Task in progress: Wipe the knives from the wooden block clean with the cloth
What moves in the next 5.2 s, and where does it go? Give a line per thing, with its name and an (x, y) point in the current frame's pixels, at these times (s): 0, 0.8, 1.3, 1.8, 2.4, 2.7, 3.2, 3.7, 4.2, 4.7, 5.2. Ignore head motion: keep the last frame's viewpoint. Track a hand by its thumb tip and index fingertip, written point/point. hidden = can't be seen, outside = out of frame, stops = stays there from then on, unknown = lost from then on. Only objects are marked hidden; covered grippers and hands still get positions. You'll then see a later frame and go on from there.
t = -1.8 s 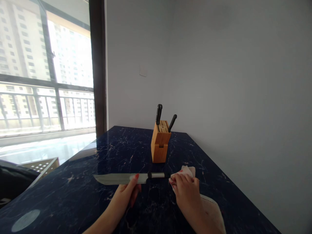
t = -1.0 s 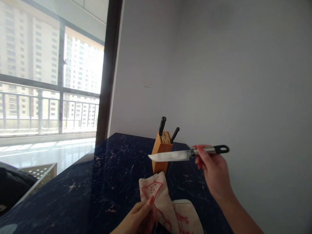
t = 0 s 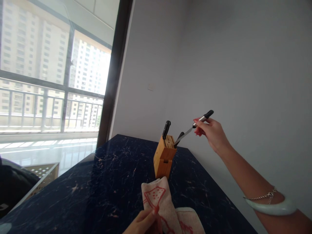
long knife with steel and black handle: (192, 128) (193, 129) (194, 129) (194, 129) (191, 128) (194, 129) (187, 130) (178, 136) (175, 140) stops
small black-handled paring knife: (180, 136) (180, 136) (180, 136) (180, 136) (180, 136) (180, 136) (180, 136) (180, 136) (180, 136) (179, 137) (206, 119)
right hand: (196, 120)/(195, 121) (194, 119)/(200, 124) (198, 119)/(202, 124) (197, 119)/(202, 124) (194, 117)/(198, 124) (197, 118)/(201, 125) (186, 122)/(193, 124) (174, 133)/(177, 136) (180, 133)/(183, 127) (181, 128)/(178, 134) (219, 101)/(211, 103)

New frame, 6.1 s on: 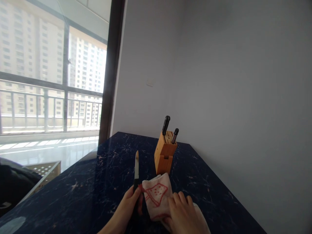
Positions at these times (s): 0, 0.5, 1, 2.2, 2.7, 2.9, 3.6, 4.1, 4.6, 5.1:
small black-handled paring knife: (136, 179) (143, 184) (150, 189) (153, 197) (152, 197) (153, 197) (153, 198) (153, 198) (152, 198) (150, 202)
white cloth with red print: (167, 200) (182, 198) (189, 191) (192, 195) (190, 194) (191, 195) (193, 197) (196, 201) (193, 201) (189, 205)
left hand: (144, 184)/(144, 191) (146, 185)/(148, 196) (151, 191)/(153, 203) (153, 207)/(156, 208) (146, 211)/(156, 206) (147, 213)/(157, 208) (145, 215)/(153, 212) (145, 215)/(153, 210) (145, 217)/(154, 211) (147, 215)/(154, 211)
right hand: (170, 207)/(168, 200) (180, 187)/(180, 176) (191, 179)/(191, 176) (165, 192)/(160, 191) (164, 194)/(160, 191) (164, 196)/(160, 193) (167, 195)/(163, 190) (168, 196)/(164, 192) (166, 195)/(162, 189) (162, 200)/(158, 193)

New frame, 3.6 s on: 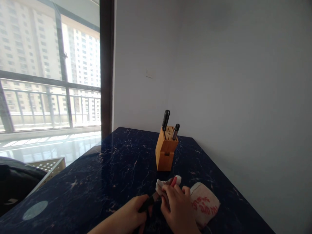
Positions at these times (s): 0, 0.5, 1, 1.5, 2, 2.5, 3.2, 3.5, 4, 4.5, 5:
small black-handled paring knife: (152, 199) (151, 198) (151, 198) (149, 202) (148, 205) (149, 201) (148, 204) (151, 202) stops
white cloth with red print: (195, 200) (197, 204) (195, 204) (191, 208) (191, 209) (193, 209) (194, 212) (199, 212) (200, 212) (200, 214) (206, 211)
left hand: (143, 217)/(151, 214) (143, 217)/(152, 211) (143, 218)/(153, 212) (145, 217)/(153, 212) (148, 217)/(154, 212) (149, 216)/(153, 211) (149, 216)/(153, 212) (148, 218)/(153, 214) (147, 217)/(152, 214) (152, 206)/(152, 215) (154, 209)/(150, 221)
right hand: (167, 197)/(162, 191) (168, 197)/(163, 193) (166, 196)/(161, 190) (161, 201)/(157, 194) (161, 202)/(157, 196) (163, 200)/(158, 195) (162, 202)/(156, 197) (167, 196)/(162, 190) (167, 195)/(162, 190) (167, 195)/(162, 190) (177, 183)/(175, 179)

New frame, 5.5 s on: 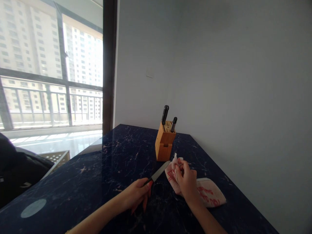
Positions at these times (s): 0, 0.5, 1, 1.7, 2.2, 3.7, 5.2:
white cloth with red print: (199, 189) (197, 188) (192, 189) (193, 190) (197, 188) (189, 192) (189, 192)
left hand: (153, 181)/(151, 194) (154, 183)/(151, 195) (153, 182)/(151, 192) (155, 187)/(153, 195) stops
right hand: (177, 166)/(177, 163) (170, 170)/(169, 167) (162, 179)/(158, 177) (167, 174)/(163, 171) (174, 167)/(171, 167) (160, 182)/(156, 181) (160, 184)/(155, 183)

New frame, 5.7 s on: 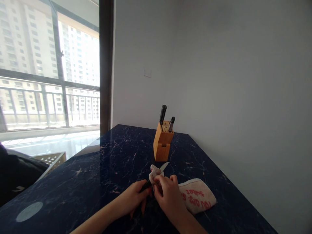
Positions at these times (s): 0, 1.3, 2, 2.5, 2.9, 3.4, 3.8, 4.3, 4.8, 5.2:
white cloth with red print: (187, 192) (195, 191) (187, 192) (188, 193) (190, 192) (191, 191) (187, 192) (189, 191) (186, 192) (187, 192)
right hand: (159, 185)/(154, 183) (171, 168)/(170, 166) (158, 184)/(153, 182) (158, 185)/(153, 183) (164, 176)/(160, 174) (165, 174)/(161, 172) (159, 182)/(154, 180) (164, 176)/(159, 173) (159, 183)/(153, 180) (158, 186)/(153, 183)

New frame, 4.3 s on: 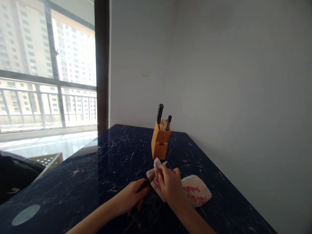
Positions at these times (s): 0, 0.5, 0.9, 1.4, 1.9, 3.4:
small black-handled paring knife: (149, 181) (147, 182) (147, 180) (148, 182) (146, 171) (149, 181)
left hand: (150, 188)/(149, 192) (149, 187)/(150, 192) (149, 186)/(149, 190) (150, 188)/(148, 194) (145, 174)/(142, 183) (148, 189)/(143, 188)
right hand: (162, 173)/(157, 171) (156, 180)/(151, 178) (155, 183)/(150, 181) (168, 167)/(165, 165) (171, 165)/(169, 163) (170, 164)/(168, 163)

